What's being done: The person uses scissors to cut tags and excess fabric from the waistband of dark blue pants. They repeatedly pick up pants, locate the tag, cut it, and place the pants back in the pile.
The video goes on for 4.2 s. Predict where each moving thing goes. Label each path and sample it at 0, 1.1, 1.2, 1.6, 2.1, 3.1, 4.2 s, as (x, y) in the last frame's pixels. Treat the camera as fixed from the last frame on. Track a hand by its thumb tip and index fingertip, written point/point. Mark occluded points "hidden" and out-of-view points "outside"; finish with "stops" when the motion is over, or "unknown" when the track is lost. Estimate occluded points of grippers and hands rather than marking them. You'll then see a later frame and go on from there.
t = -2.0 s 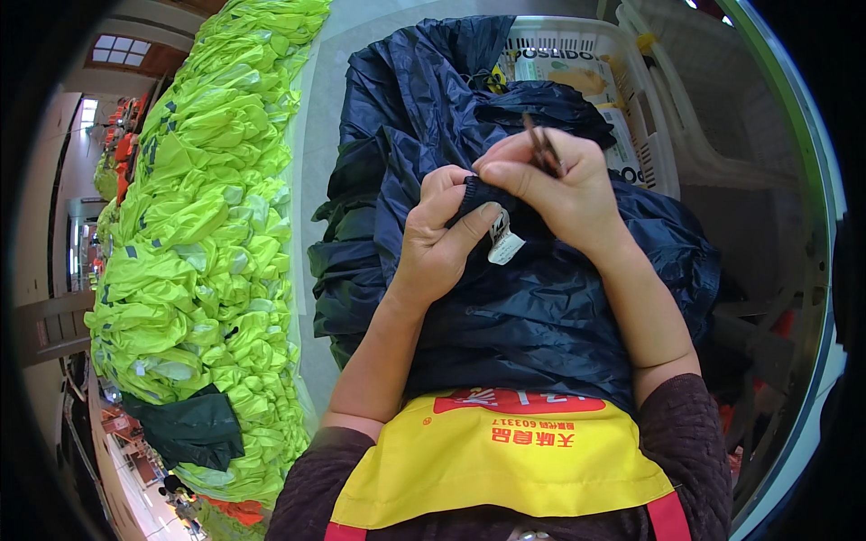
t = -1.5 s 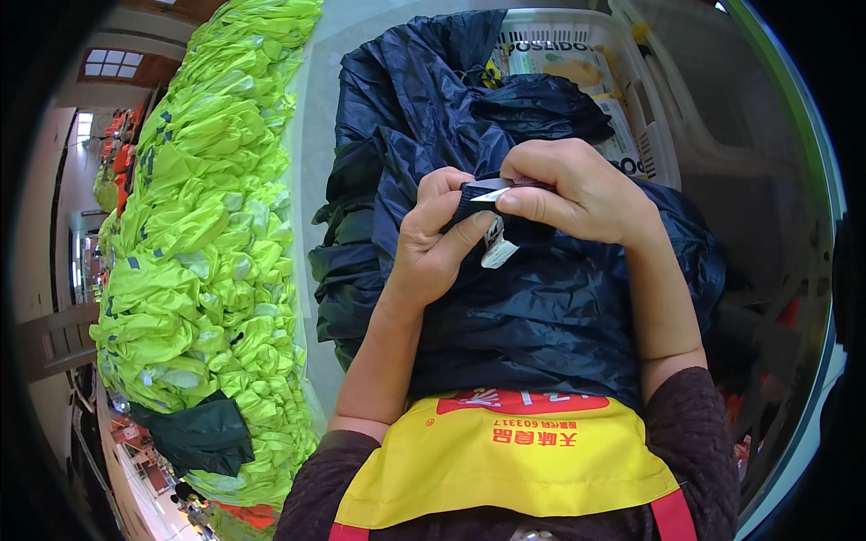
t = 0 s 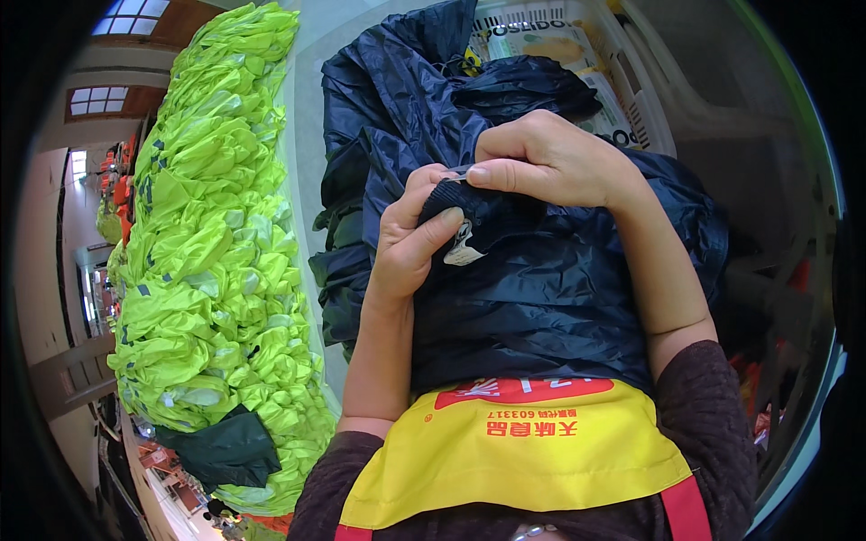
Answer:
small metal thread snips: (464, 173) (543, 89) (538, 94) (471, 165) (509, 129) (515, 95) (527, 127)
dark blue elastic-waist pants: (447, 149) (407, 144) (409, 144) (407, 145) (413, 152) (433, 161) (389, 196)
left hand: (458, 218)/(466, 194) (394, 184)/(393, 165) (399, 188)/(398, 166) (455, 197)/(452, 180) (455, 194)/(423, 202) (453, 211)/(426, 215) (350, 334)/(341, 319)
right hand: (472, 177)/(503, 175) (515, 100)/(523, 89) (508, 108)/(514, 93) (442, 179)/(446, 158) (479, 170)/(482, 168) (476, 129)/(495, 140) (509, 130)/(498, 120)

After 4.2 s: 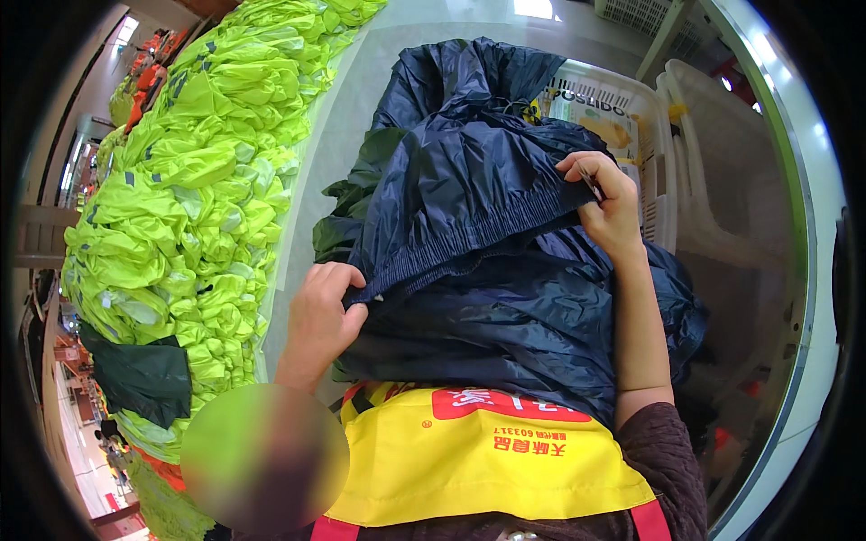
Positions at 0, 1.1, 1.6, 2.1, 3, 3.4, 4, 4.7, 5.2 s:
small metal thread snips: (593, 187) (541, 312) (569, 224) (598, 160) (643, 223) (616, 190) (587, 220) (611, 186) (616, 220)
dark blue elastic-waist pants: (460, 189) (441, 197) (437, 205) (467, 200) (499, 171) (505, 183) (498, 185) (515, 191) (525, 173)
left hand: (354, 302)/(353, 283) (409, 117)/(423, 125) (371, 138)/(394, 143) (374, 282)/(367, 277) (547, 278)/(554, 238) (531, 251)/(540, 206) (521, 232)/(527, 215) (527, 203)/(526, 199) (512, 192)/(513, 187)
right hand: (576, 183)/(575, 172) (554, 312)/(540, 301) (559, 265)/(547, 239) (575, 186)/(588, 188) (583, 212)/(603, 154) (596, 204)/(608, 207) (564, 249)/(567, 232) (599, 194)/(593, 207) (579, 222)/(592, 213)

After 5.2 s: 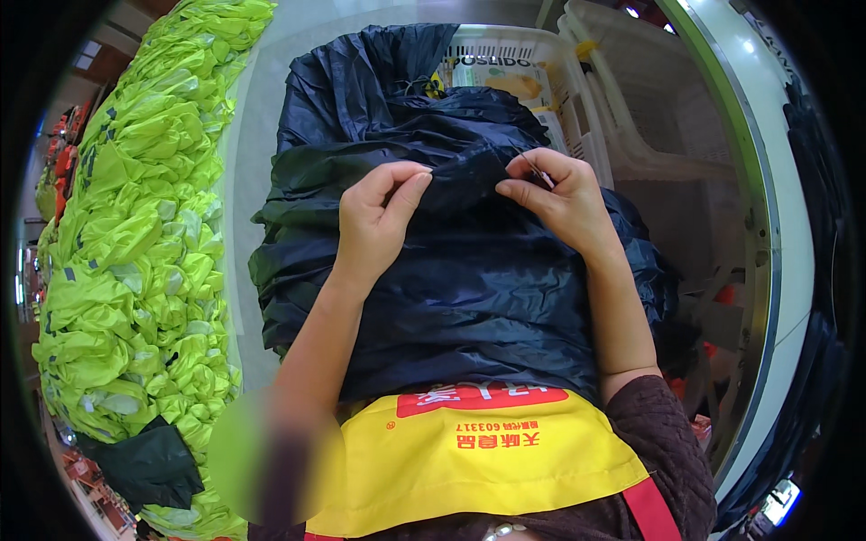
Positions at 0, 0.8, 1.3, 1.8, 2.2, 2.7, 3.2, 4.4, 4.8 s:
small metal thread snips: (543, 177) (532, 212) (496, 274) (506, 252) (512, 238) (515, 234) (513, 222) hidden (485, 193)
dark blue elastic-waist pants: (433, 156) (422, 179) (420, 186) (412, 197) (395, 197) (381, 205) (375, 209) (445, 231) (442, 278)
left hand: (424, 179)/(424, 173) (445, 224)/(445, 219) (441, 227)/(445, 225) (464, 274)/(460, 266) (398, 240)/(410, 231) (331, 226)/(330, 208) (317, 202)/(317, 202) (518, 336)/(510, 328) (345, 185)/(332, 186)
right hand: (503, 190)/(515, 176) (508, 232)/(522, 227) (499, 239)/(484, 283) (513, 225)/(518, 238) (485, 255)/(493, 237) (491, 250)/(497, 235) (487, 237)/(497, 217) (492, 169)/(496, 167) (477, 205)/(481, 211)

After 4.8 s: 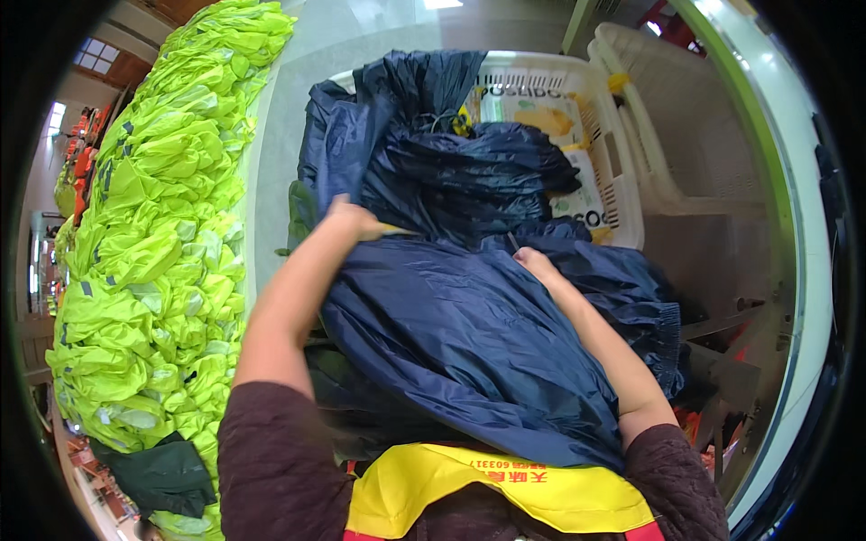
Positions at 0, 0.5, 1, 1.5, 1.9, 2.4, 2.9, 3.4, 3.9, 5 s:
small metal thread snips: (514, 245) (536, 234) (579, 218) (550, 225) (502, 238) (542, 230) (591, 195) (604, 184) (538, 255) (520, 219)
dark blue elastic-waist pants: (467, 331) (463, 370) stops
dark blue elastic-waist pants: (487, 173) (487, 173) (516, 161) (524, 213) (444, 258) (450, 291) (529, 266) (534, 231) (511, 247) (514, 266)
left hand: (369, 231)/(355, 229) (248, 300)/(246, 294) (470, 133)/(461, 133) (417, 297)/(403, 281) (359, 211)/(365, 190) (385, 254)/(372, 224) (482, 248)/(455, 218) (481, 255)/(472, 221) (441, 283)/(466, 254) (530, 327)/(536, 305)
right hand: (506, 258)/(509, 263) (519, 240)/(514, 246) (566, 213)/(555, 211) (568, 197)/(528, 180) (479, 288)/(467, 246) (507, 268)/(509, 233) (546, 194)/(538, 190) (570, 176)/(567, 184) (528, 266)/(542, 203) (493, 234)/(485, 246)

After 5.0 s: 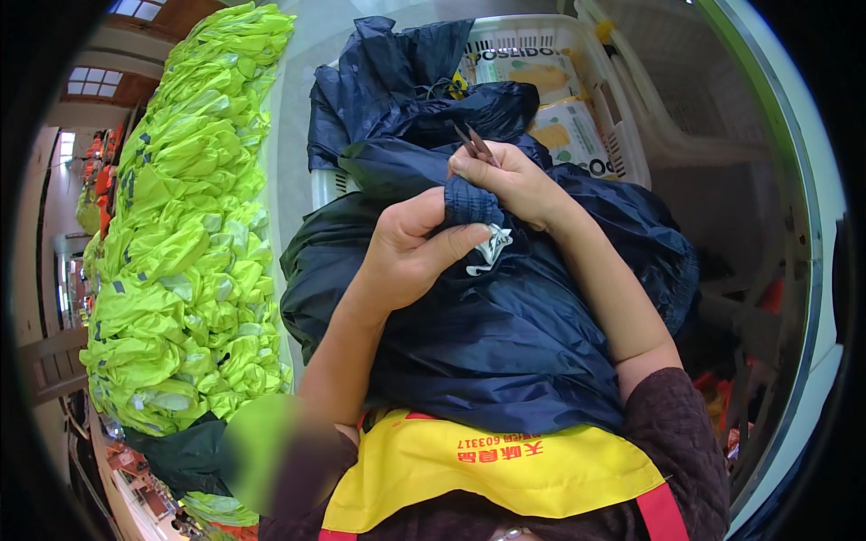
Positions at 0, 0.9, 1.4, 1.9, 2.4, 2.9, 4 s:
small metal thread snips: (478, 147) (499, 157) (487, 171) (476, 186) (466, 189) (519, 154) (483, 182)
dark blue elastic-waist pants: (440, 169) (432, 150) (432, 158) (419, 156) stops
left hand: (485, 239)/(490, 218) (478, 213)/(476, 203) (455, 196)/(458, 187) (465, 211)/(466, 196) (476, 226)/(475, 211) (462, 210)/(461, 194) (454, 208)/(453, 184)
right hand: (452, 163)/(450, 178) (450, 173)/(435, 173) (525, 138)/(506, 153) (482, 191)/(485, 187) (475, 191)/(486, 196) (477, 191)/(474, 166) (480, 202)/(489, 178)

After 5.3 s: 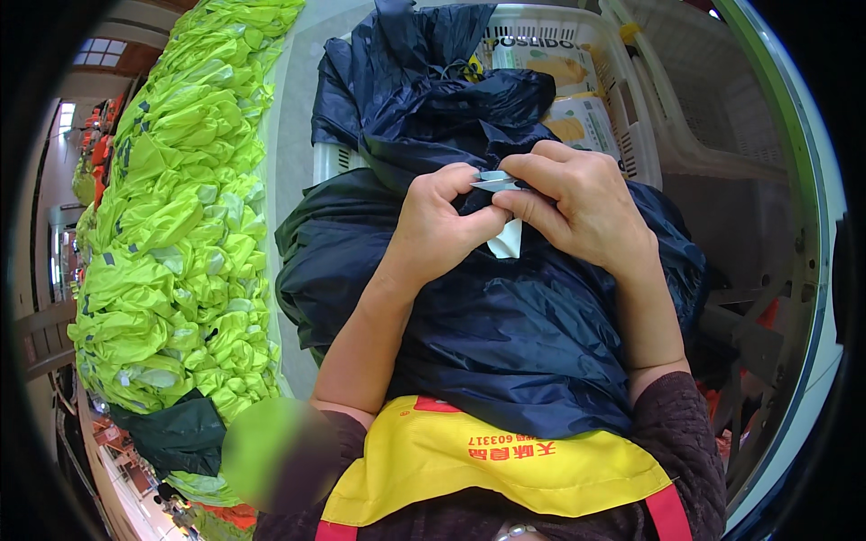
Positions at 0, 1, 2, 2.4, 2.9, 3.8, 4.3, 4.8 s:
small metal thread snips: (498, 181) (546, 161) (506, 166) (560, 119) (557, 141) (547, 193) (567, 161) (579, 143)
dark blue elastic-waist pants: (440, 142) (446, 134) (444, 136) (453, 140) (499, 144) (462, 171) (474, 188) (496, 201)
left hand: (502, 211)/(495, 200) (496, 188)/(494, 174) (484, 187)/(486, 161) (490, 198)/(490, 176) (400, 176)/(417, 148) (450, 162)/(494, 161) (477, 165)/(513, 167) (503, 172)/(525, 181)
right hand: (505, 199)/(514, 175) (504, 179)/(511, 163) (504, 180)/(513, 164) (542, 142)/(549, 133) (571, 133)/(572, 108) (488, 226)/(483, 173) (501, 194)/(496, 176) (517, 170)/(513, 163)

